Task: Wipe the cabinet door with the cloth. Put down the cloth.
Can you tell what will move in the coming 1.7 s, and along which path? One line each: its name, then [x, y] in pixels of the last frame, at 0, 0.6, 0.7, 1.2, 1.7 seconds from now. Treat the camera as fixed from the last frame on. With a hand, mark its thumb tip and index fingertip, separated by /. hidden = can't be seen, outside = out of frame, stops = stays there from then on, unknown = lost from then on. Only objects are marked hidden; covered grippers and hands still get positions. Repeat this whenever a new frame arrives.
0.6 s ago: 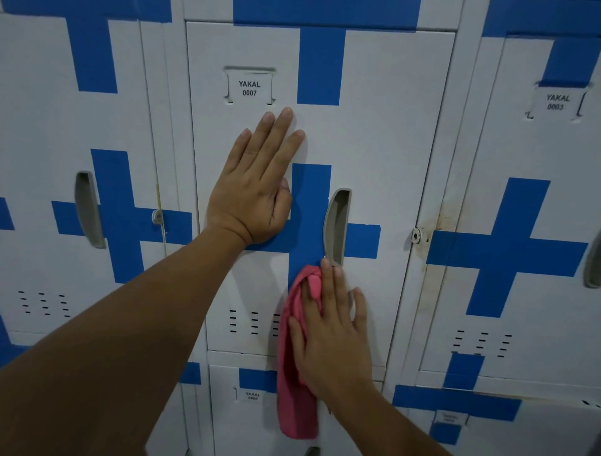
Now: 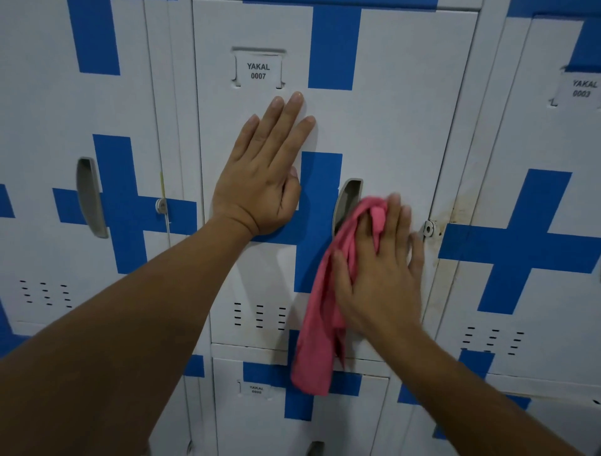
pink cloth: [331, 293] [326, 274] [319, 264] [344, 295] outside
left hand: [288, 167]/[301, 110] [288, 168]/[299, 111] [287, 169]/[299, 113] [340, 213]/[335, 167] outside
right hand: [341, 249]/[374, 204] [341, 226]/[374, 179] [337, 211]/[365, 160] [383, 246]/[365, 192] outside/[590, 381]

